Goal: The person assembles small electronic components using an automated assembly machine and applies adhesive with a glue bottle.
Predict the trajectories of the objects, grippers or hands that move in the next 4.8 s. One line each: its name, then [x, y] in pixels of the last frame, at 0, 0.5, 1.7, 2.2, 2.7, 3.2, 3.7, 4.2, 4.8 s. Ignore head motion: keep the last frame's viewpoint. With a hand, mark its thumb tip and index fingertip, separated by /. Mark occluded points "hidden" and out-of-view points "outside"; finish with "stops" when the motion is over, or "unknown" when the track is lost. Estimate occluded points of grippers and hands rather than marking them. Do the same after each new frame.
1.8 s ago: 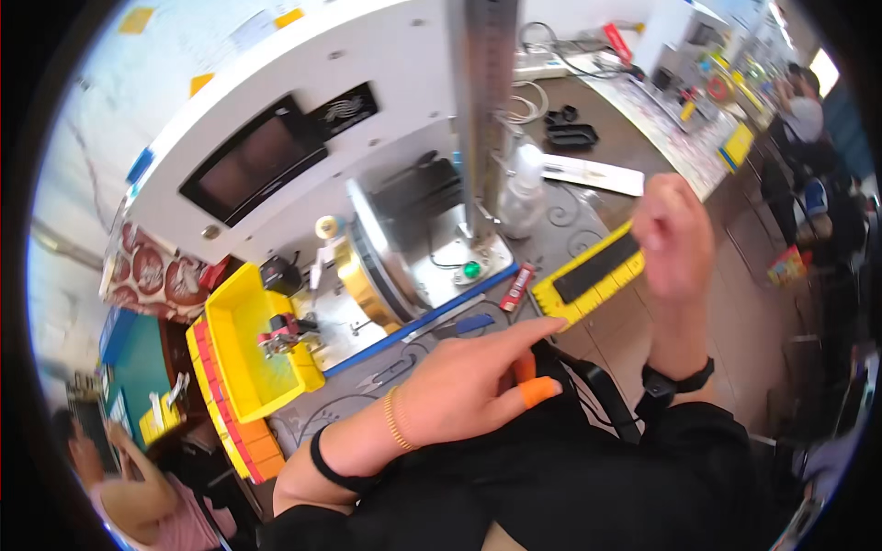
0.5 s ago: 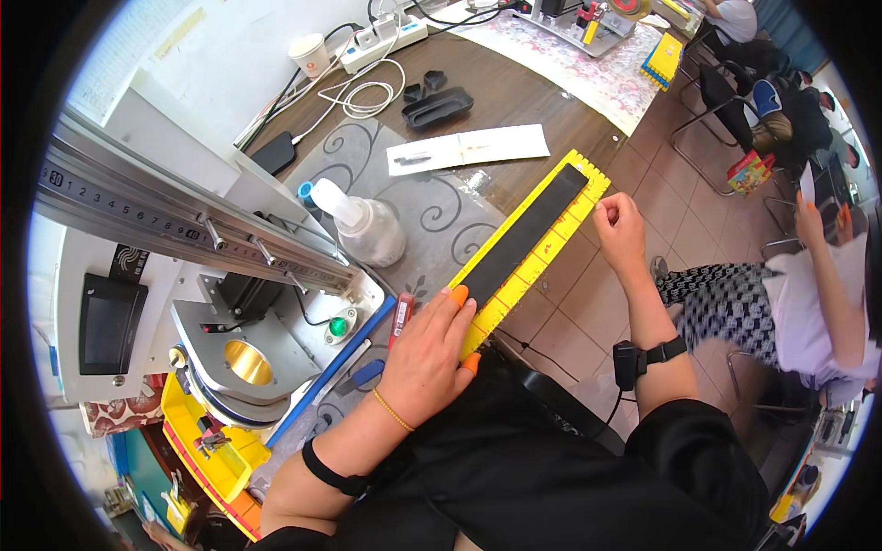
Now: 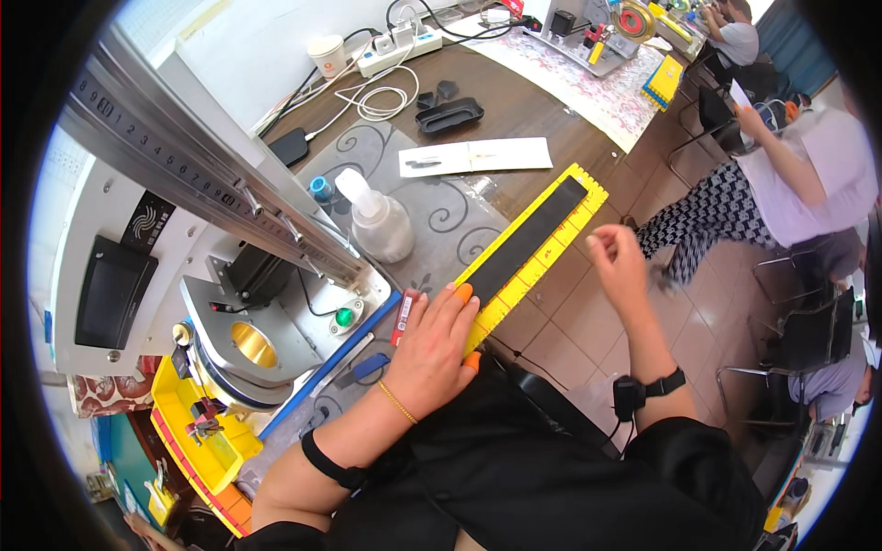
left hand: [472, 355]/[476, 301] [470, 354]/[475, 300] [474, 345]/[472, 293] [299, 376]/[401, 309] [348, 274]/[386, 267] [376, 306]/[406, 305] [393, 353]/[414, 362] [243, 426]/[241, 389] [262, 360]/[266, 349]
right hand: [588, 240]/[595, 237] [545, 267]/[556, 272] [657, 352]/[664, 348] [367, 399]/[369, 385] [320, 151]/[335, 154] [354, 184]/[366, 186] [371, 280]/[360, 279] [295, 320]/[292, 316] [260, 347]/[263, 342]

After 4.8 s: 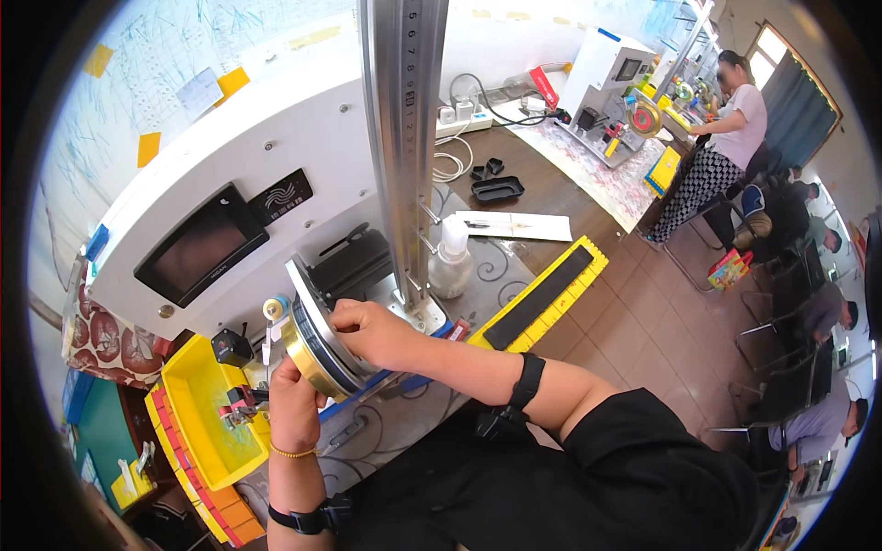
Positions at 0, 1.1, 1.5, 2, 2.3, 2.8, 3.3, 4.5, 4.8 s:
left hand: [317, 361]/[323, 351] [291, 429]/[284, 425] [332, 412]/[332, 396] [286, 368]/[299, 352] [308, 370]/[307, 350] [312, 393]/[327, 384] [315, 359]/[318, 351] [298, 359]/[306, 344] [297, 357]/[306, 339]
right hand: [325, 346]/[324, 343] [262, 396]/[262, 391] [263, 376]/[254, 363] [264, 295]/[277, 273] [269, 369]/[264, 359] [310, 390]/[296, 373] [280, 323]/[273, 292] [294, 358]/[291, 354] [294, 358]/[295, 353]

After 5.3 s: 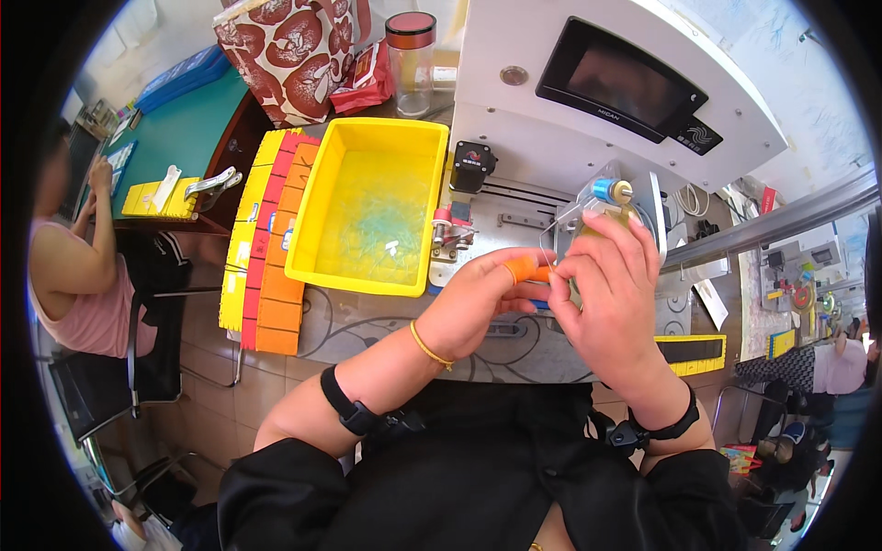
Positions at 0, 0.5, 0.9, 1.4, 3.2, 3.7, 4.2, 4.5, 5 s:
left hand: [529, 265]/[546, 250] [515, 255]/[519, 256] [515, 266]/[523, 272] [522, 283]/[531, 268] [444, 243]/[454, 247] [412, 245]/[426, 250] [436, 253]/[437, 260] [435, 252]/[432, 257] [437, 247]/[431, 253]
right hand: [568, 274]/[575, 273] [644, 332]/[652, 320] [577, 276]/[570, 251] [567, 256]/[570, 246] [601, 323]/[627, 295] [594, 317]/[615, 291] [610, 324]/[629, 294] [611, 323]/[626, 293] [589, 341]/[618, 308]

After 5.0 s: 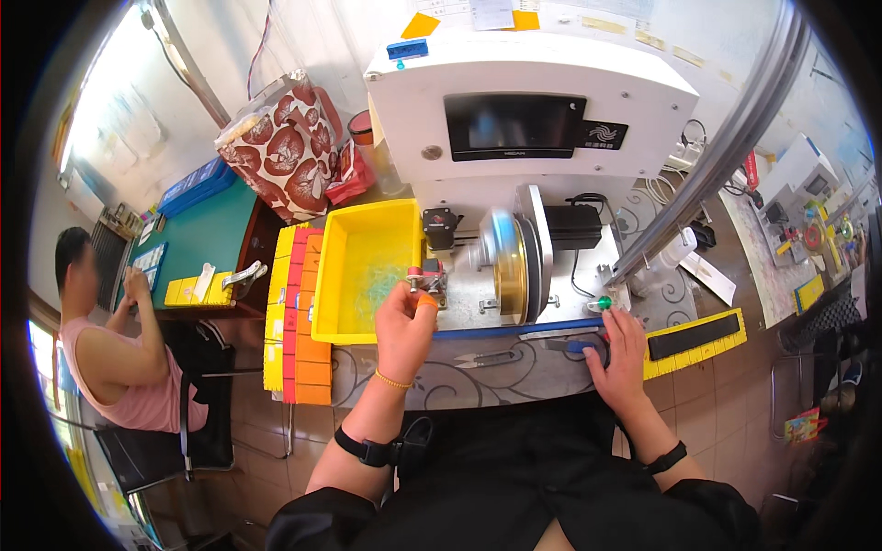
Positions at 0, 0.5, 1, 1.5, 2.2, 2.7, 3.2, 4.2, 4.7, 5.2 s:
small white glue bottle: [679, 247] [679, 247] [679, 247] [679, 247] [679, 247] [679, 247] [679, 247] [699, 259] [698, 277] [493, 200]
left hand: [429, 298]/[425, 304] [404, 293]/[408, 277] [401, 287]/[404, 288] [402, 286]/[406, 275] [404, 287]/[409, 278] [402, 290]/[404, 283] [405, 301]/[409, 294] [421, 302]/[425, 306] [439, 319]/[437, 311] [452, 320]/[448, 312]
right hand: [591, 352]/[608, 314] [572, 356]/[585, 326] [572, 355]/[584, 327] [573, 354]/[583, 329] [576, 354]/[584, 330] [575, 358]/[583, 333] [588, 360]/[596, 333] [686, 262]/[699, 246] [730, 263]/[707, 246] [490, 174]/[480, 176]

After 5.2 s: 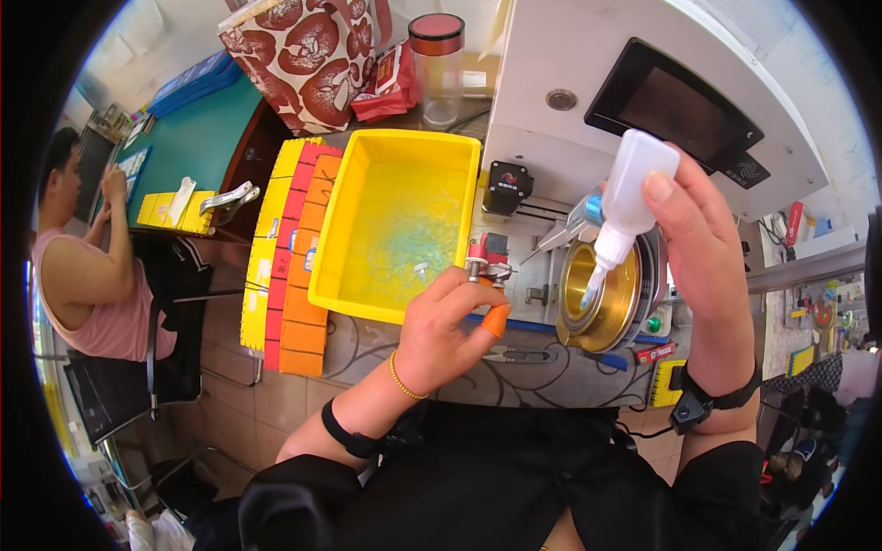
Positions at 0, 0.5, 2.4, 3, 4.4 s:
small white glue bottle: [630, 200] [622, 205] [630, 249] [802, 369] [743, 306]
left hand: [499, 310]/[499, 302] [499, 313]/[502, 300] [500, 310]/[503, 303] [475, 305]/[477, 301] [524, 244]/[525, 235]
right hand: [658, 175]/[619, 159] [642, 208]/[619, 181] [621, 270]/[648, 230] [798, 379]/[805, 362] [533, 366]/[533, 353]

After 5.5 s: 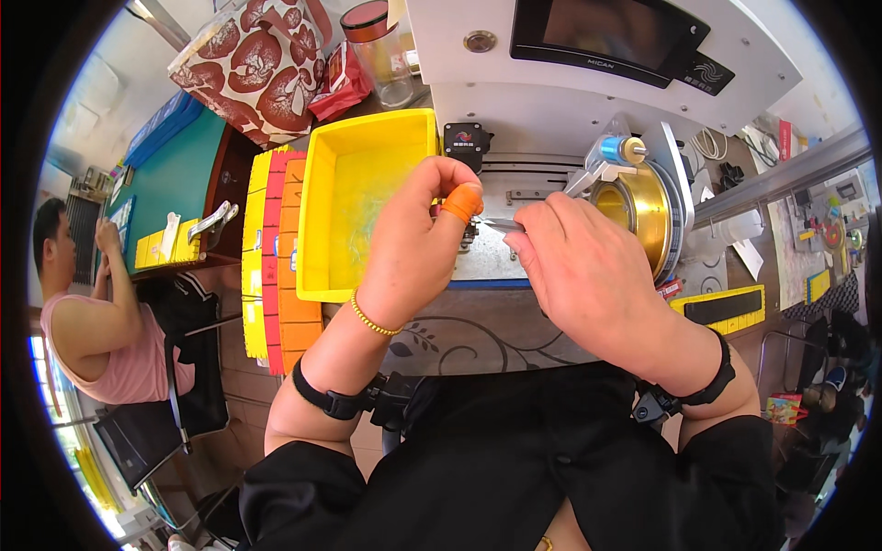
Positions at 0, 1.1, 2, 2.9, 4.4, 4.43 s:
metal thread snips: [507, 226] [503, 225] [504, 223] [517, 319] stops
left hand: [473, 191]/[472, 189] [481, 188]/[481, 186] [489, 186]/[487, 183] [341, 205]/[334, 198] [712, 329]/[729, 276] [719, 307]/[728, 256]
right hand: [519, 246]/[540, 238] [520, 241]/[533, 231] [517, 242]/[540, 237] [530, 254]/[534, 232] [761, 228]/[761, 220] [759, 223]/[758, 213]

